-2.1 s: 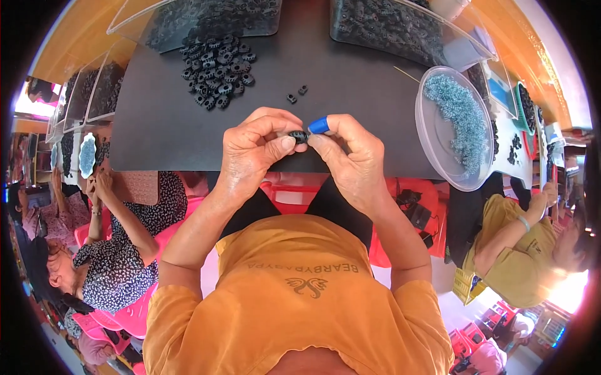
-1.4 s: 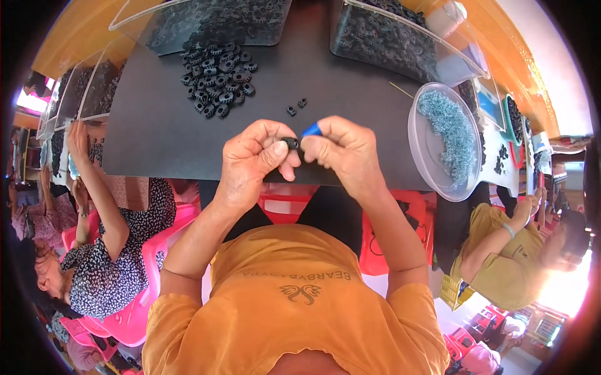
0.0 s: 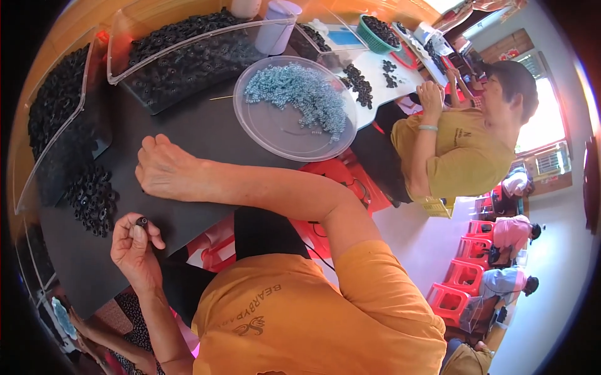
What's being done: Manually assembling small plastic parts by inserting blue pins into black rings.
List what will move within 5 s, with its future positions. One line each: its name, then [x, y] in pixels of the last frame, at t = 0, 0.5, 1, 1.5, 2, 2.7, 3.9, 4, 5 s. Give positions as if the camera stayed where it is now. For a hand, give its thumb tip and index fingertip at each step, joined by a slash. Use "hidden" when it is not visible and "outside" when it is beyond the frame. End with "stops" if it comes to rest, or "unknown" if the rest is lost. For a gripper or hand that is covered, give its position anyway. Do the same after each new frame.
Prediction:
black plastic ring: [142, 223] [156, 209] [176, 203] [178, 203] [182, 208] [188, 207] hidden hidden hidden
small black plastic insert: hidden hidden [179, 196] [177, 200] [183, 205] [187, 207] hidden hidden hidden
left hand: [139, 224]/[140, 218] [153, 210]/[154, 202] [173, 204]/[176, 197] [175, 204]/[177, 196] [181, 208]/[184, 200] [188, 209]/[190, 200] [184, 199]/[184, 183] [184, 199]/[184, 183] [99, 178]/[99, 162]
right hand: [156, 180]/[155, 169] [175, 182]/[176, 174] [189, 189]/[186, 184] [188, 193]/[184, 186] [195, 201]/[191, 195] [199, 200]/[203, 197] [255, 161]/[251, 155] [267, 149]/[265, 143] [291, 108]/[299, 105]

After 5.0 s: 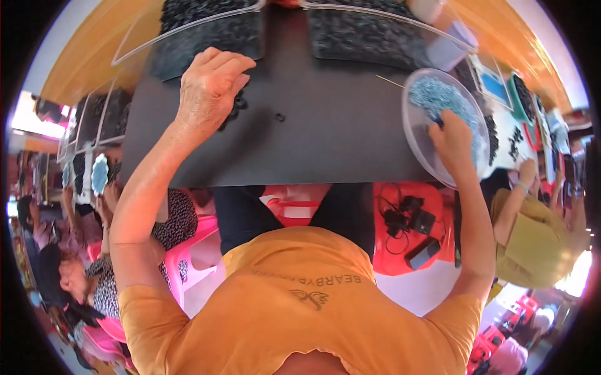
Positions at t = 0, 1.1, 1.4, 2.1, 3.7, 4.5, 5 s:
small black plastic insert: [280, 117] [280, 117] [280, 117] [280, 117] hidden [285, 132] [295, 139]
black plastic ring: hidden hidden hidden [265, 101] [257, 142] [276, 134] [288, 140]
small blue spring pin: hidden hidden [389, 135] [326, 140] hidden hidden hidden
left hand: [240, 79]/[249, 65] [230, 104]/[238, 94] [242, 103]/[247, 96] [263, 109]/[266, 98] [255, 142]/[255, 135] [273, 136]/[275, 129] [284, 141]/[288, 131]
right hand: [436, 124]/[442, 126] [433, 134]/[439, 133] [389, 144]/[395, 139] [333, 146]/[335, 139] [284, 121]/[286, 114] [291, 135]/[293, 133] [303, 136]/[299, 130]

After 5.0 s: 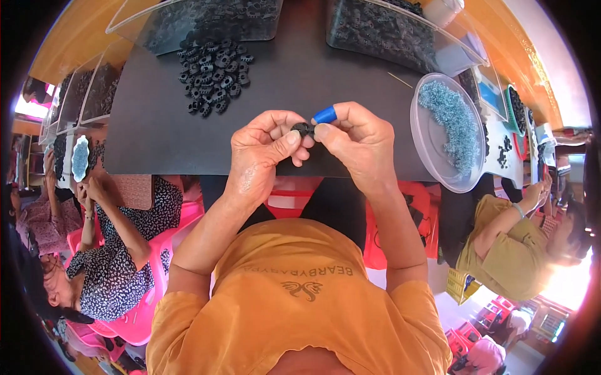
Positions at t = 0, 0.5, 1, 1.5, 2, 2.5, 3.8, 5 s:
small black plastic insert: [312, 129] [314, 136] [312, 142] hidden hidden hidden hidden hidden
black plastic ring: [300, 129] [304, 136] [305, 141] [295, 121] hidden hidden hidden hidden
left hand: [297, 131]/[301, 120] [303, 136]/[309, 127] [307, 143]/[312, 136] [288, 126]/[293, 119] [291, 129]/[297, 118] [290, 132]/[293, 123] [402, 261]/[399, 262] [387, 263]/[390, 257]
right hand: [320, 128]/[317, 120] [321, 135]/[327, 135] [321, 142]/[329, 141] [321, 134]/[325, 125] [335, 129]/[335, 127] [331, 129]/[328, 126] [342, 129]/[336, 123] [339, 132]/[336, 127]

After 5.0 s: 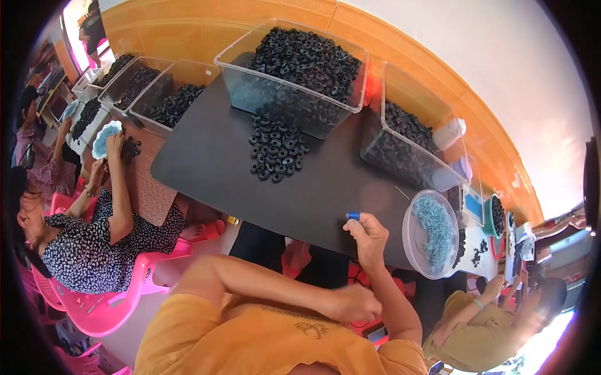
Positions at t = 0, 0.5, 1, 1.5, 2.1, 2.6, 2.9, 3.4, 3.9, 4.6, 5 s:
handful of black rings: hidden hidden hidden [306, 74] [309, 59] [318, 44] [330, 36] [367, 98] [401, 178] [379, 184] [375, 185]
left hand: [368, 324]/[370, 321] [274, 49]/[259, 51] [290, 75]/[279, 70] [308, 76]/[292, 71] [316, 58]/[307, 59] [316, 34]/[313, 38] [323, 24]/[322, 29] [376, 29]/[373, 33] [392, 130]/[385, 122] [373, 164]/[369, 155] [369, 166]/[366, 157]
right hand: [351, 222]/[350, 218] [364, 79]/[360, 82] [312, 74]/[324, 86] [311, 65]/[315, 81] [320, 49]/[318, 59] [329, 39]/[326, 45] [338, 30]/[334, 35] [385, 42]/[378, 45] [403, 136]/[396, 134] [379, 162]/[378, 160] [379, 163]/[377, 162]

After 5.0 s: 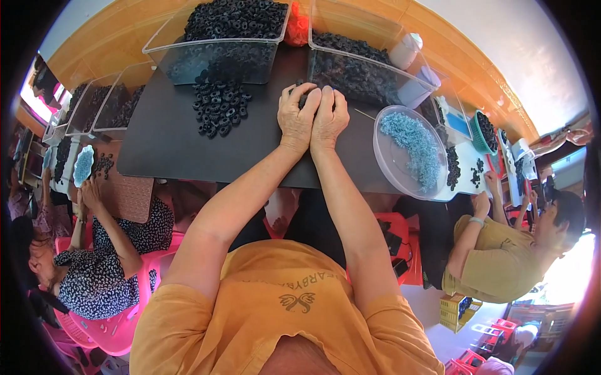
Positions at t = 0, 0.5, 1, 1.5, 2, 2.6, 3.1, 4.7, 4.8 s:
handful of black rings: [307, 99] [305, 100] [304, 99] [307, 117] stops
left hand: [314, 93]/[311, 86] [318, 96]/[313, 87] [317, 96]/[305, 80] [286, 79]/[285, 74] [266, 75]/[271, 72] [296, 76]/[303, 63] [289, 84]/[297, 75] [292, 163]/[293, 151] [293, 165]/[295, 153]
right hand: [326, 89]/[327, 89] [326, 91]/[326, 91] [327, 92]/[330, 87] [336, 90]/[334, 87] [333, 93]/[332, 91] [333, 109]/[339, 90] [337, 111]/[337, 92] [377, 166]/[376, 159] [382, 168]/[381, 161]

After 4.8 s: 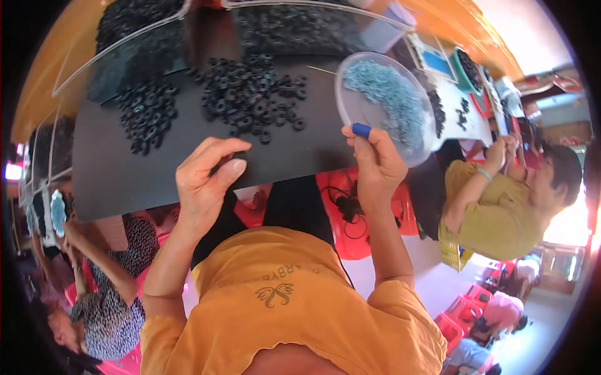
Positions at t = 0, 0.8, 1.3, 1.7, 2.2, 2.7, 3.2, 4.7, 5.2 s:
black plastic ring: [239, 156] [246, 167] [247, 167] [246, 165] [242, 164] [243, 165] [239, 160] hidden [204, 144]
clump of blue spring pins: hidden [358, 113] [358, 113] [357, 114] [362, 115] [367, 116] [372, 116] [212, 127] [212, 124]
left hand: [243, 163]/[243, 146] [252, 172]/[250, 157] [254, 172]/[249, 160] [252, 169]/[249, 158] [249, 169]/[244, 159] [251, 168]/[245, 158] [246, 165]/[242, 155] [209, 136]/[211, 124] [203, 125]/[208, 128]
right hand: [358, 139]/[356, 131] [381, 113]/[381, 109] [366, 118]/[371, 111] [368, 118]/[372, 113] [374, 116]/[376, 109] [374, 117]/[377, 114] [375, 113]/[378, 110] [222, 130]/[221, 123] [224, 127]/[223, 122]

